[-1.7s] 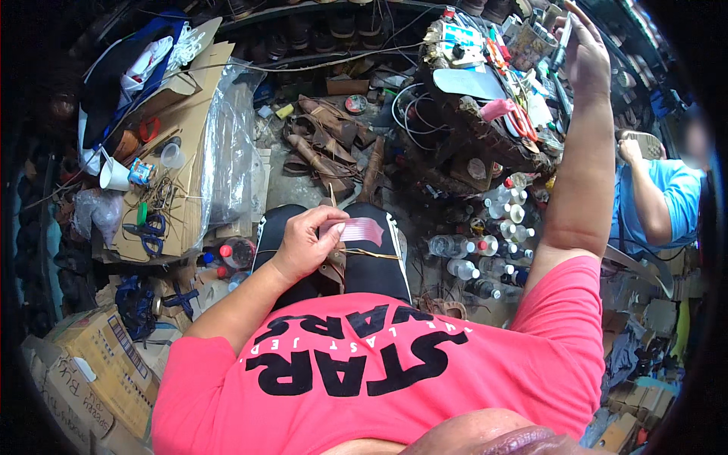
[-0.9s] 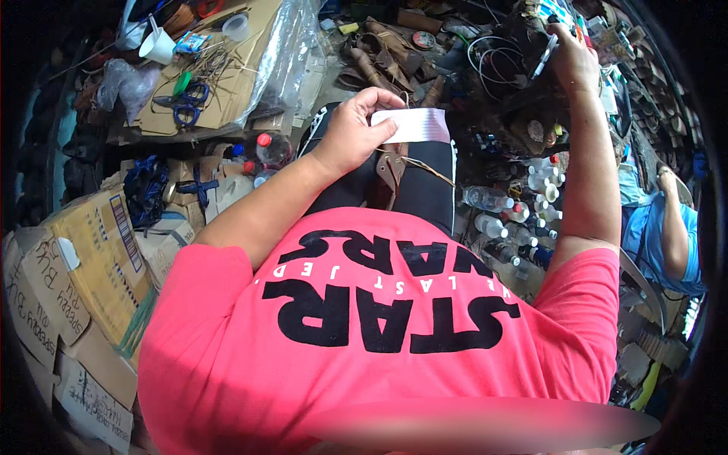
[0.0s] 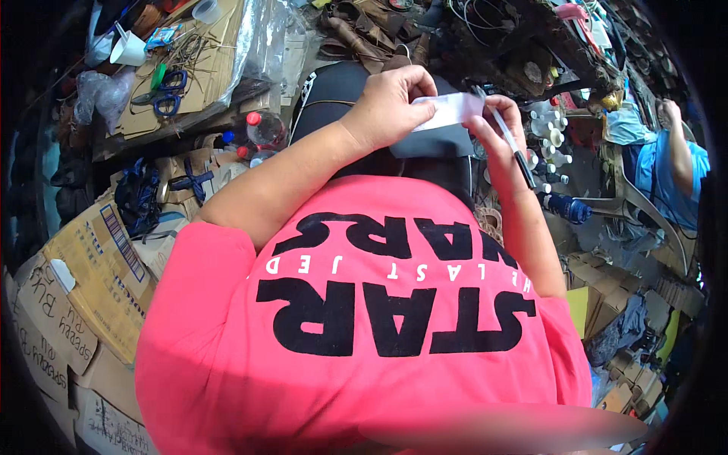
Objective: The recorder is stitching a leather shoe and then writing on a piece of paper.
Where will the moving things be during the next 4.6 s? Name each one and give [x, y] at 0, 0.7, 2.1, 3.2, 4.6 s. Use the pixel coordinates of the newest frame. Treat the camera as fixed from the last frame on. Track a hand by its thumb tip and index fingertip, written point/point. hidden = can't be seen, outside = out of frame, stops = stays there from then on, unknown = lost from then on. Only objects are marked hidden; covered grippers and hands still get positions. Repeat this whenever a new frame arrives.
small lined paper slip: [447, 110] [433, 142] [431, 148] [424, 140] [422, 139]
clear ballpoint pen with black cap: [506, 135] [487, 152] [486, 153] [485, 140] [481, 139]
left hand: [431, 105]/[430, 99] [402, 139]/[410, 114] [405, 165]/[417, 151] [392, 152]/[405, 144] [393, 153]/[407, 142]
right hand: [474, 120]/[483, 104] [455, 141]/[469, 125] [443, 133]/[455, 143] [436, 121]/[449, 135] [433, 122]/[448, 135]

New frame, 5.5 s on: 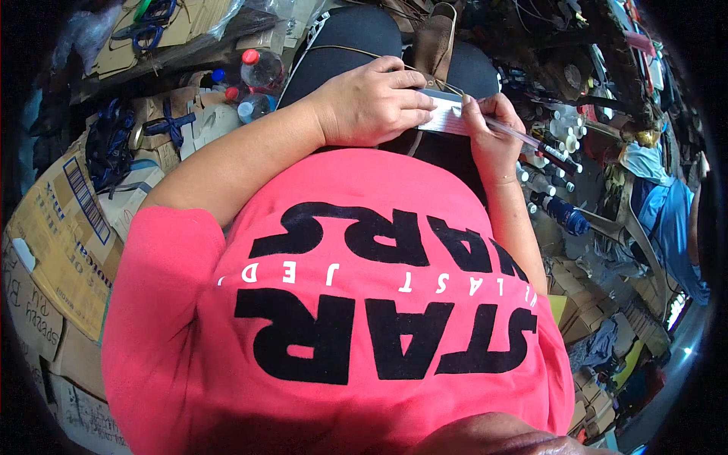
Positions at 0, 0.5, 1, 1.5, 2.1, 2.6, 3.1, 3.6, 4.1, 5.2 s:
left hand: [409, 121]/[429, 114] [407, 119]/[427, 112] [406, 120]/[427, 113] [406, 120]/[427, 113] [405, 119]/[425, 113] [404, 119]/[425, 114] [404, 119]/[424, 113] [404, 118]/[424, 113] [408, 119]/[427, 113] [415, 125]/[456, 125]
right hand: [463, 98]/[476, 116] [473, 99]/[481, 117] [466, 99]/[476, 116] [466, 99]/[476, 116] [468, 98]/[478, 115] stops

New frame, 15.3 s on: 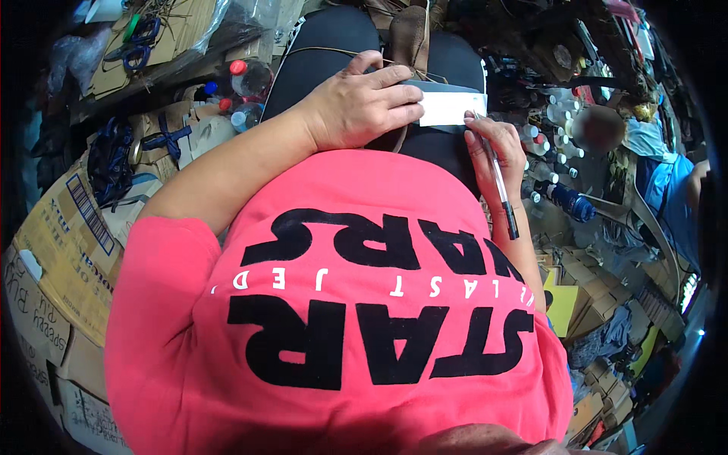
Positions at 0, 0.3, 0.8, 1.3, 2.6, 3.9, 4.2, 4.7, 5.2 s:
clear ballpoint pen with black cap: [497, 175] [495, 177] [511, 186] [520, 136] [515, 135] [515, 137] [519, 138] [525, 139] [518, 137]
right hand: [468, 134]/[470, 121] [467, 138]/[469, 123] [479, 130]/[481, 114] [471, 98]/[482, 109] [465, 100]/[477, 114] [467, 100]/[478, 113] unknown

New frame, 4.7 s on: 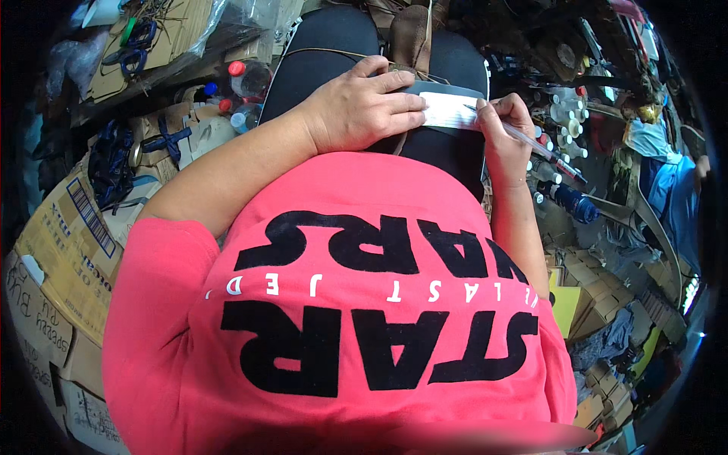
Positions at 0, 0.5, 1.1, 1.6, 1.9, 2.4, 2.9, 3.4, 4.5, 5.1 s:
clear ballpoint pen with black cap: [528, 141] [520, 138] [522, 138] [523, 139] [524, 139] [527, 138] [529, 143] [527, 142] [529, 143] [549, 138]
right hand: [478, 102]/[488, 117] [472, 101]/[482, 116] [474, 101]/[486, 117] [475, 102]/[486, 117] [477, 102]/[487, 117] [478, 101]/[488, 116] [484, 103]/[495, 121] [482, 103]/[493, 120] [485, 103]/[495, 119] [525, 97]/[522, 108]

